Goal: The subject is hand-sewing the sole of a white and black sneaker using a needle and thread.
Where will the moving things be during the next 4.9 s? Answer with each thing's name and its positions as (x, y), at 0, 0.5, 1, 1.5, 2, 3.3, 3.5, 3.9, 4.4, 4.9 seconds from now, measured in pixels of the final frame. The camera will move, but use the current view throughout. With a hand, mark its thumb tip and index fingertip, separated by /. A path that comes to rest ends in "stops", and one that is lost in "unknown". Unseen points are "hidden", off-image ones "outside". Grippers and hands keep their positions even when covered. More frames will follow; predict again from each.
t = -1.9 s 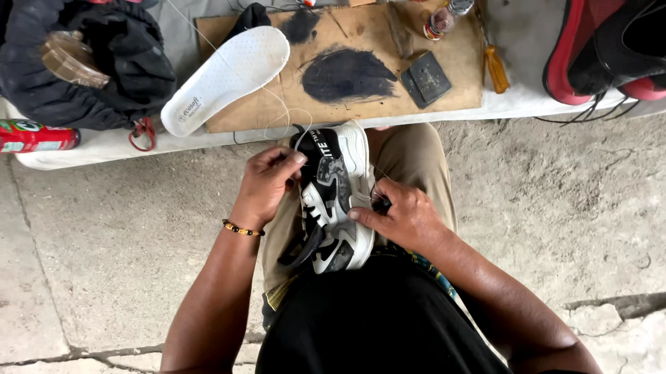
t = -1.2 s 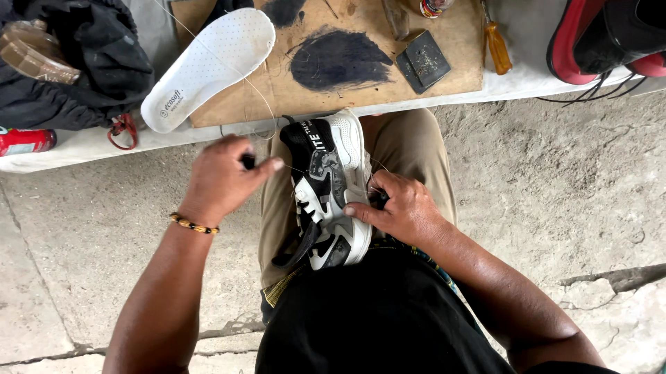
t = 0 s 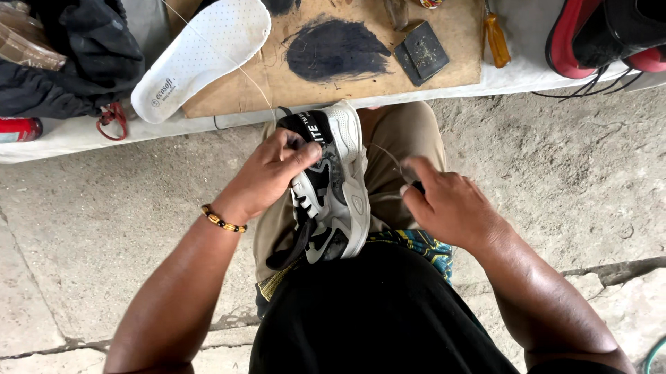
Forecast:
sewing awl with dark red handle: (414, 187) (380, 195) (378, 191) (371, 187) hidden (365, 185) (368, 184) (364, 186) stops
white sewing thread: (273, 116) (274, 132) (274, 132) (274, 132) (274, 132) (262, 132) (265, 140) (267, 166) (260, 115) (261, 116)
left hand: (319, 142)/(306, 147) (331, 187)/(330, 188) (325, 186)/(327, 185) (329, 189)/(331, 180) (329, 192)/(329, 183) (295, 167)/(279, 155) (295, 176)/(283, 173) (258, 161)/(266, 171) (306, 162)/(310, 157) (322, 192)/(322, 187)
right hand: (409, 185)/(404, 165) (368, 192)/(353, 179) (364, 191)/(351, 179) (363, 186)/(351, 183) (357, 188)/(354, 190) (357, 186)/(352, 178) (359, 187)/(354, 179) stops

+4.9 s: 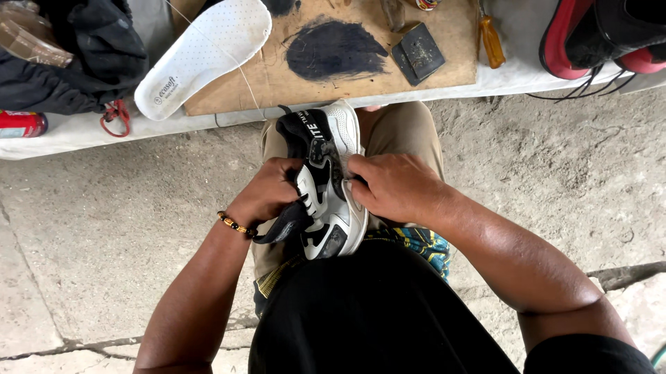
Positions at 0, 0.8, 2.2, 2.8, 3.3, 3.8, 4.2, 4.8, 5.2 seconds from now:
sewing awl with dark red handle: (359, 180) (373, 181) (380, 187) (378, 176) (385, 175) (391, 187) (391, 186) (382, 182) (379, 174)
left hand: (320, 188)/(320, 184) (322, 191)/(319, 191) (295, 168)/(295, 157) (296, 181)/(306, 158) (296, 184)/(297, 172) (294, 173)/(292, 165) stops
right hand: (353, 185)/(355, 176) (349, 184)/(382, 180) (370, 190)/(365, 178) (366, 177)/(361, 161) (374, 178)/(368, 164) (378, 191)/(375, 175) (381, 187)/(376, 174) (372, 183)/(369, 171) (369, 180)/(364, 163)

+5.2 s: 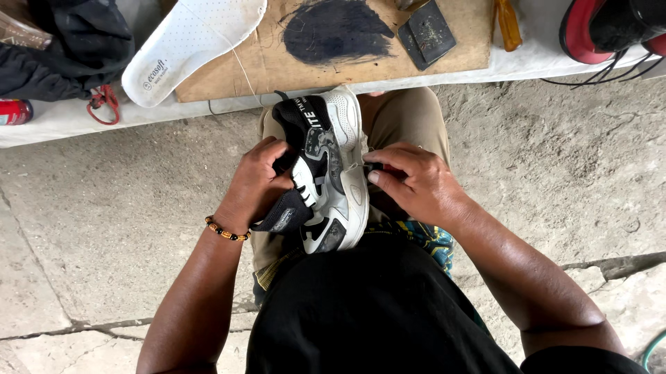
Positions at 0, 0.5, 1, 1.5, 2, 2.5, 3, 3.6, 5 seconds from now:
black and white sneaker: (326, 169) (326, 170) (317, 193) (317, 193) (317, 193) (317, 193) (317, 193) (324, 175) (324, 170)
sewing awl with dark red handle: (383, 167) (386, 175) (410, 204) (415, 200) (391, 159) (391, 159) (458, 167) (396, 158) (371, 166)
white sewing thread: (256, 98) (256, 98) (271, 139) (385, 156) (360, 127) (386, 143) (390, 168) (390, 121) (395, 125)
left hand: (298, 166)/(295, 157) (298, 165)/(295, 156) (270, 135)/(275, 120) (366, 149)/(373, 144) (363, 150)/(364, 123) (372, 152)/(381, 138) (365, 180)/(374, 152) (297, 155)/(300, 140) (266, 140)/(262, 147)
right hand: (372, 173)/(368, 156) (374, 176)/(369, 163) (402, 180)/(380, 181) (406, 220)/(396, 198) (367, 169)/(360, 164) (369, 164)/(369, 175) (446, 177)/(431, 165) (382, 160)/(378, 140) (364, 165)/(359, 157)

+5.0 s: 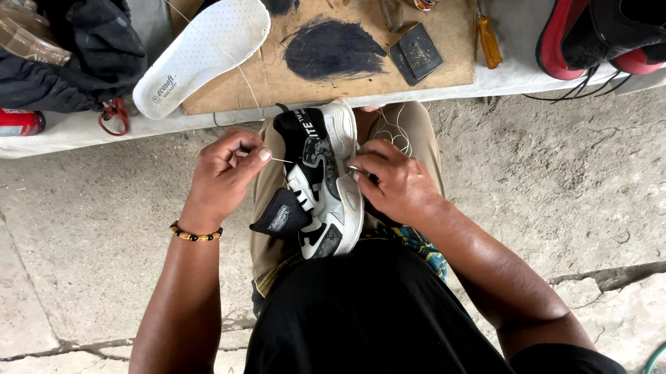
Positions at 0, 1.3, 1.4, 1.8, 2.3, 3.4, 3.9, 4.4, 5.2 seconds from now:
sewing awl with dark red handle: (365, 173) (386, 163) (373, 168) (412, 144) (380, 163) (442, 131) (376, 169) (377, 175) (447, 159)
white sewing thread: (387, 135) (373, 139) (370, 139) (378, 147) (369, 140) (391, 146) (385, 132) (382, 139) (396, 168)
left hand: (266, 148)/(263, 156) (269, 151)/(267, 154) (272, 152)/(270, 155) (270, 155)/(270, 156) (283, 162)/(283, 157) (285, 161)/(284, 156) (285, 161)/(283, 156) (281, 160)/(281, 155) (294, 165)/(292, 161)
right hand: (358, 173)/(354, 165) (374, 171)/(377, 155) (363, 175)/(362, 158) (402, 141)/(404, 137) (367, 167)/(364, 152) (438, 130)/(440, 123) (368, 169)/(364, 160) (368, 176)/(372, 172) (447, 161)/(451, 160)

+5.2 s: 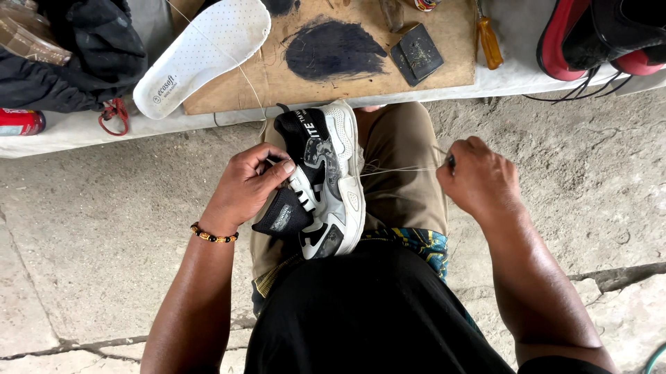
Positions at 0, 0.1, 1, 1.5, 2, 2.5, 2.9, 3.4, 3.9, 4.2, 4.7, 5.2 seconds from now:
sewing awl with dark red handle: (448, 160) (448, 156) (381, 176) (420, 159) (401, 201) (368, 187) (363, 187) (421, 161) (389, 186) (377, 195) (373, 193) (368, 190)
white sewing thread: (398, 169) (399, 165) (393, 150) (387, 161) (373, 189) (353, 182) (260, 152) (273, 138) (272, 127) (267, 138) stops
left hand: (295, 166)/(294, 162) (295, 165)/(293, 161) (295, 168)/(292, 164) (294, 165)/(294, 160) (279, 177)/(290, 167) (283, 183)/(285, 179) (273, 173)/(251, 191) (282, 138)/(288, 133) (313, 181)/(318, 166) (318, 179)/(324, 183) stops
right hand: (448, 162)/(453, 161) (441, 161)/(446, 151) (373, 174)/(377, 173) (409, 157)/(405, 140) (388, 184)/(392, 202) (337, 197)/(368, 183) (337, 196)/(362, 183) (389, 162)/(401, 145) (389, 187)/(379, 153) (366, 197)/(353, 182) (363, 192)/(348, 179) (365, 184)/(348, 181)

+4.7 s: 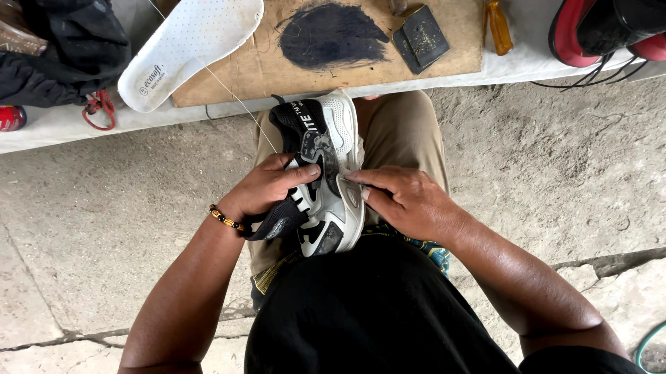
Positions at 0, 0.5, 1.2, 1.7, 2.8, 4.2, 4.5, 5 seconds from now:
sewing awl with dark red handle: (375, 189) (369, 186) hidden hidden (352, 180) (390, 191) (369, 183) (374, 179)
white sewing thread: (260, 129) (259, 128) (258, 127) (259, 130) (243, 108) (358, 173) (236, 122) (245, 124)
left hand: (317, 169)/(319, 179) (318, 171)/(322, 176) (324, 173)/(328, 171) (329, 174)/(326, 173) (291, 167)/(296, 156) (290, 195)/(294, 153) (230, 140)/(228, 131) (279, 161)/(285, 149)
right hand: (364, 188)/(348, 174) (366, 180)/(348, 176) (348, 188)/(355, 187) (342, 188)/(348, 182) (347, 184)/(355, 178) (387, 173)/(370, 178) (365, 188)/(355, 176) (363, 180)/(355, 167)

